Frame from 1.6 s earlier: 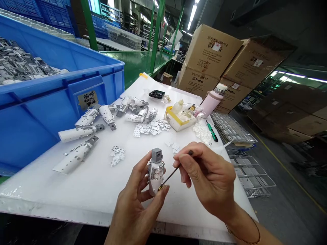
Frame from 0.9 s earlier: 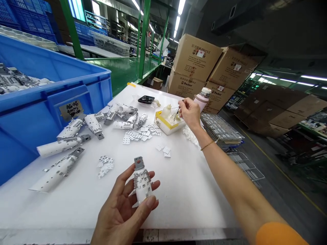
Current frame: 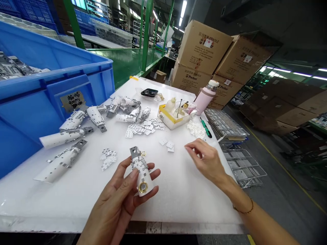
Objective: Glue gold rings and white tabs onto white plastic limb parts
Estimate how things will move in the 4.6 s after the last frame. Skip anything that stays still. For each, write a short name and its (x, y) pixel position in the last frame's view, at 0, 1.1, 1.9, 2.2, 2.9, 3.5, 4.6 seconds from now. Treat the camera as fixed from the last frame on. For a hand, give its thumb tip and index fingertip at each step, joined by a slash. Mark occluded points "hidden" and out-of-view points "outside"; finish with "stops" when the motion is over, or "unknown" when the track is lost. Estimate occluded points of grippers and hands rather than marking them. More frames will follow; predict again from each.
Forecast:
white and grey plastic limb part: (141, 171) (155, 177) (157, 178) (157, 179) (157, 179) (156, 179) (158, 180)
white glue squeeze bottle: (211, 143) (213, 167) (211, 177) (212, 177) (217, 188) (228, 197) (225, 192)
left hand: (138, 164)/(138, 156) (153, 170)/(155, 161) (154, 169)/(158, 162) (154, 169)/(158, 162) (155, 171)/(159, 162) (157, 169)/(160, 162) (154, 175)/(159, 161)
right hand: (189, 151)/(188, 153) (216, 162)/(209, 163) (207, 172)/(201, 171) (206, 171)/(201, 170) (211, 181)/(205, 179) (222, 189)/(212, 185) (224, 188)/(215, 181)

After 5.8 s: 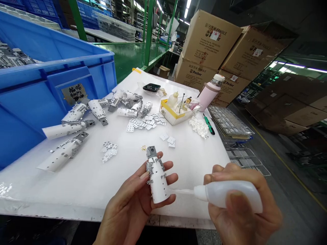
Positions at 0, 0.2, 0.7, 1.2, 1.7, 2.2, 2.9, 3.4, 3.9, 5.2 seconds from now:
white and grey plastic limb part: (157, 176) (157, 176) (156, 175) (157, 175) (155, 174) (143, 169) (136, 168) (136, 167) (138, 167) (153, 183)
white glue squeeze bottle: (230, 195) (229, 195) (236, 201) (232, 199) (233, 176) (213, 144) (209, 144) stops
small white square tab: (164, 137) (164, 137) (164, 137) (164, 137) (164, 137) (164, 137) (164, 137) (151, 118) hidden hidden
small white square tab: (171, 140) (171, 140) (171, 140) (171, 140) (171, 140) (171, 140) hidden hidden (168, 142) (146, 185)
left hand: (152, 169)/(159, 155) (152, 170)/(159, 156) (152, 170)/(159, 155) (151, 172)/(158, 156) (150, 171)/(157, 155) (140, 165)/(145, 153) (138, 167)/(138, 152) (137, 169)/(135, 152) (141, 166)/(139, 151) (153, 173)/(158, 171)
right hand: (230, 190)/(218, 182) (224, 189)/(215, 182) (239, 196)/(222, 187) (230, 193)/(217, 185) (248, 165)/(229, 166) (207, 146)/(209, 144) (167, 139)/(170, 137) (154, 123)/(153, 120) (173, 144)/(166, 146) (173, 182)/(157, 178)

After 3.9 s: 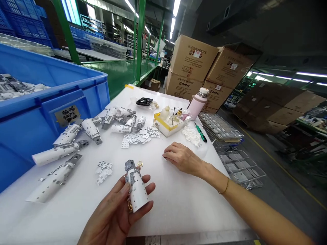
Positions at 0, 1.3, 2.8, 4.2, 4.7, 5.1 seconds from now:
white and grey plastic limb part: (136, 186) (152, 202) (144, 188) (152, 191) stops
small white square tab: (164, 156) (146, 205) (149, 199) (148, 204) (143, 207) (142, 215)
small white square tab: (168, 158) (168, 158) (168, 158) (159, 194) (156, 201) (157, 210)
left hand: (139, 184)/(136, 168) (151, 190)/(156, 187) (144, 191)/(142, 173) (151, 196)/(152, 186) (150, 193)/(152, 182) (150, 196)/(155, 176)
right hand: (169, 157)/(163, 159) (171, 198)/(155, 196) (187, 172)/(179, 169) (176, 207)/(161, 198) (173, 210)/(160, 206) (156, 217)/(163, 191)

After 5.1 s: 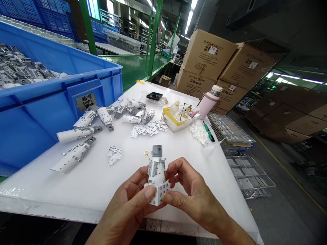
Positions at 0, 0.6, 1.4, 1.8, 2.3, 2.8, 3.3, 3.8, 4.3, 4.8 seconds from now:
white and grey plastic limb part: (157, 174) (168, 170) (160, 166) (159, 166) (164, 168) stops
white glue squeeze bottle: (208, 150) (208, 150) (208, 150) (211, 150) (226, 165) (219, 167) (218, 168) (218, 169) (224, 175) (220, 176)
small white square tab: (162, 193) (160, 181) (153, 181) (152, 180) (157, 182) stops
left hand: (156, 180)/(161, 164) (156, 173)/(152, 179) (154, 170)/(151, 185) (153, 169)/(159, 176) (160, 174)/(164, 177) (160, 174)/(164, 180) stops
right hand: (160, 198)/(168, 177) (159, 191)/(166, 169) (212, 162)/(210, 156) (209, 152)/(215, 154) (226, 158)/(215, 159) (218, 162)/(210, 160) (217, 162)/(209, 161) (218, 163)/(208, 162) (222, 168)/(212, 167) (216, 170)/(209, 167)

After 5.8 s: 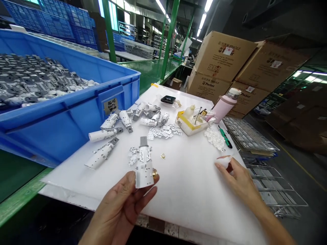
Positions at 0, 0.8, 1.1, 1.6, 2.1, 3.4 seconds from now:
white and grey plastic limb part: (144, 164) (110, 167) (108, 167) (114, 166) (137, 160) (152, 162)
small white square tab: (136, 179) (100, 184) (99, 183) (104, 181) (131, 174) (146, 178)
white tab with grey squares: hidden (133, 160) (135, 159) (140, 156) (158, 160) (153, 178)
left hand: (137, 174)/(144, 174) (104, 175)/(111, 166) (104, 178)/(108, 168) (107, 180)/(112, 174) (133, 171)/(136, 170) (147, 173)/(147, 186)
right hand: (217, 165)/(221, 162) (138, 160)/(138, 161) (141, 160)/(141, 162) (144, 160)/(143, 163) (163, 164)/(161, 168) (168, 184)/(159, 181)

